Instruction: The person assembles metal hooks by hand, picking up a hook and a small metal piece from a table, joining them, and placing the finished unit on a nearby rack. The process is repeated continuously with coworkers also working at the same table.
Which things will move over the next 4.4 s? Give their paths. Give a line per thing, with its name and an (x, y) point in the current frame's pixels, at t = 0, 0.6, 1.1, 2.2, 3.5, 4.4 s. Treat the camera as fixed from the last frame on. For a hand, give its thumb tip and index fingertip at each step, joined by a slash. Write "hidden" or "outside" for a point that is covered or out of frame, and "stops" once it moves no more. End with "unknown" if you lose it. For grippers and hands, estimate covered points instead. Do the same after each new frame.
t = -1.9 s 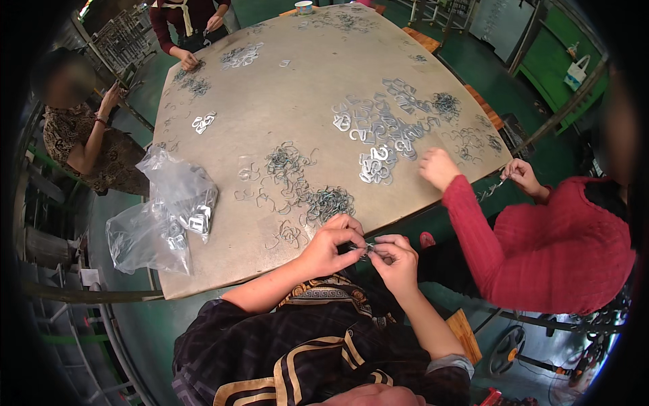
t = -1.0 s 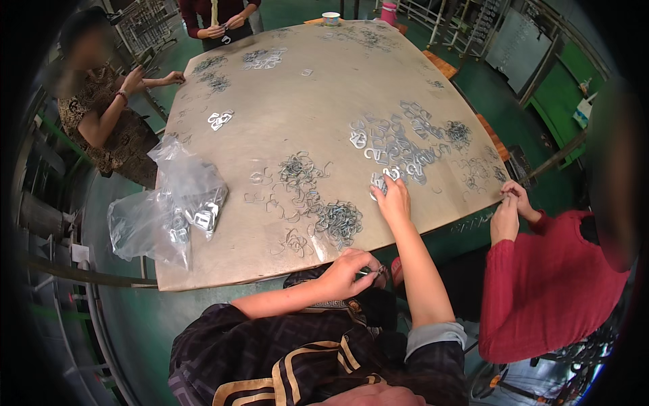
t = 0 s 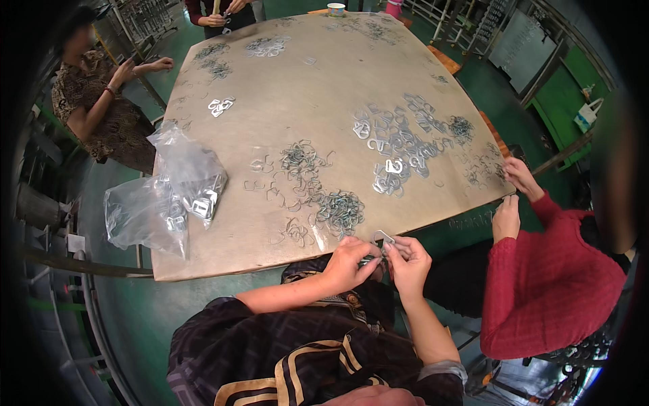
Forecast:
flat silver metal hook 2: hidden hidden hidden (389, 177) (381, 249) (384, 247)
left hand: (376, 262)/(376, 256) (293, 182)/(296, 179) (338, 232)/(337, 228) (377, 273)/(376, 269) (288, 181)/(288, 180) (316, 192)/(315, 188)
right hand: (387, 244)/(391, 239) (385, 253)/(389, 249) (378, 255)/(385, 242) (388, 182)/(395, 175) (388, 257)/(389, 248) (387, 258)/(393, 242)

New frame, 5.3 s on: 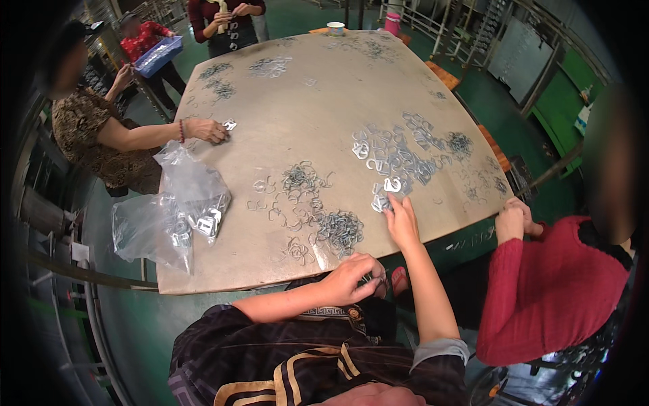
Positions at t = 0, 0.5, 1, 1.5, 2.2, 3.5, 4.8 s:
flat silver metal hook 3: (386, 204) (390, 215) (390, 223) (386, 250) (392, 264) (380, 268) hidden
left hand: (376, 281)/(374, 279) (379, 285)/(377, 280) (372, 280)/(369, 276) (377, 274)/(376, 267) (341, 241)/(342, 238) (278, 200)/(278, 200) (374, 277)/(371, 270)
right hand: (386, 213)/(389, 197) (392, 218)/(396, 210) (392, 224)/(396, 221) (390, 257)/(394, 257) (394, 271)/(398, 269) (387, 275)/(390, 274) (380, 277)/(384, 273)

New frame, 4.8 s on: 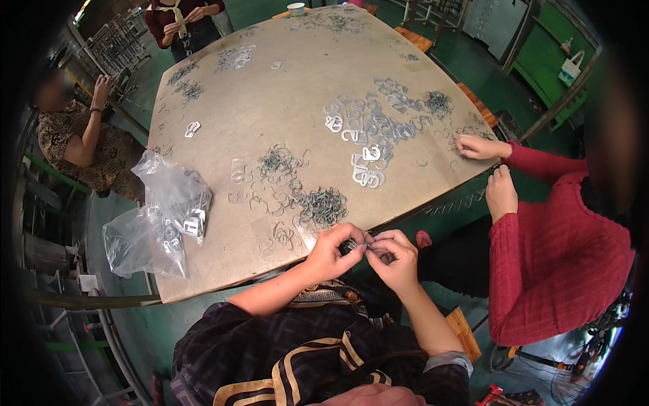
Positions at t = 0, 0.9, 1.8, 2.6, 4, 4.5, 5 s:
flat silver metal hook 4: (362, 178) (375, 207) (367, 238) (363, 245) hidden hidden hidden
flat silver metal hook 5: hidden hidden (361, 175) (361, 175) (375, 217) (366, 238) (369, 238)
left hand: (364, 251)/(359, 245) (363, 254)/(360, 249) (266, 210)/(266, 207) (355, 252)/(352, 246) (362, 256)/(359, 251) (364, 260)/(363, 253) (277, 204)/(275, 202)
right hand: (370, 250)/(374, 246) (384, 214)/(384, 203) (385, 244)/(383, 233) (368, 255)/(374, 228) (384, 222)/(385, 208) (376, 245)/(376, 236) (381, 246)/(380, 237)

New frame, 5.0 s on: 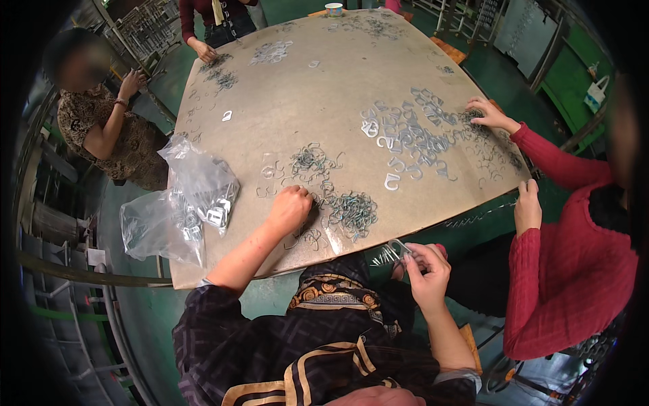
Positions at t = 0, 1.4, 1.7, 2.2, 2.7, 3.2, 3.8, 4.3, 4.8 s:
chain of linked metal hooks: (388, 255) (393, 258) (393, 258) (396, 261) (399, 258) (385, 256) (391, 260) (402, 264) (414, 272)
flat silver metal hook 6: (392, 182) (392, 176) (399, 198) (402, 243) (394, 251) (395, 252) (401, 254) hidden hidden
left hand: (305, 204)/(304, 201) (394, 261)/(394, 258) (393, 261)/(394, 256) (400, 266)/(399, 262) (398, 269)/(397, 264) (321, 221)/(314, 219) (330, 212)/(329, 206) (405, 264)/(405, 257) (421, 269)/(421, 264)
right hand: (408, 256)/(408, 247) (387, 184)/(394, 172) (398, 198)/(406, 195) (414, 247)/(423, 248) (409, 258)/(417, 255) (410, 260)/(416, 259) (412, 259)/(419, 257) (411, 263)/(418, 257) (412, 267)/(421, 260)

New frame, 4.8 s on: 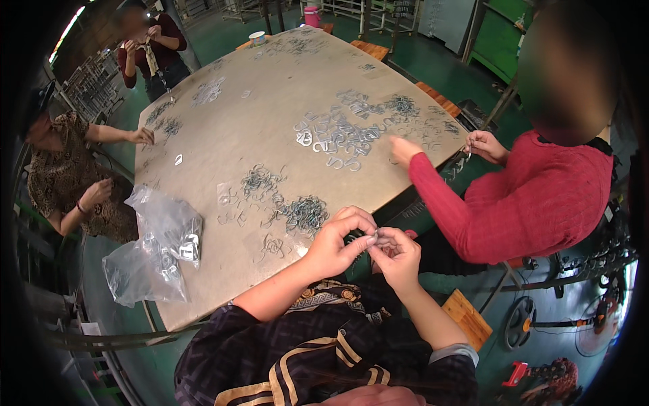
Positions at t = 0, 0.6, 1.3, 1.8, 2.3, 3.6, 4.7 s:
chain of linked metal hooks: (369, 247) (434, 248) (546, 341) (536, 316) (522, 286) hidden hidden
left hand: (373, 241)/(371, 236) (357, 206)/(354, 199) (352, 209)/(351, 206) (354, 212)/(352, 210) (366, 221)/(365, 217) (373, 262)/(370, 255) (374, 265)/(372, 261)
right hand: (368, 243)/(373, 235) (487, 235)/(495, 240) unknown

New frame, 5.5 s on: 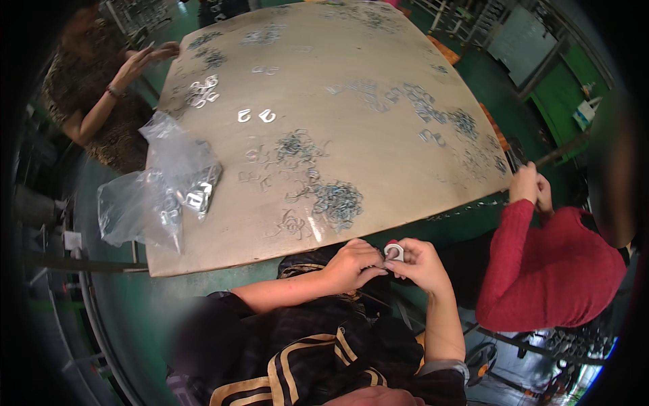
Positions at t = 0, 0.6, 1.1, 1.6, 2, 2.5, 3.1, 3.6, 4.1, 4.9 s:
chain of linked metal hooks: (385, 268) (368, 267) (376, 259) (399, 265) (436, 288) (527, 379) hidden hidden hidden hidden
flat silver metal hook 7: (393, 253) (385, 263) (392, 256) hidden hidden hidden hidden hidden hidden hidden
small bent wire link: hidden hidden (290, 190) (397, 256) (442, 278) hidden hidden hidden hidden hidden
left hand: (382, 275)/(381, 269) (341, 239)/(342, 232) (300, 194)/(298, 192) (392, 268)/(394, 262) (432, 283)/(438, 280) (429, 224)/(430, 222) (407, 222)/(409, 220) stops
right hand: (388, 261)/(391, 256) (395, 263)/(393, 253) (393, 262)/(397, 253) (394, 266)/(405, 265) (429, 283)/(439, 278) (553, 398)/(560, 398) unknown

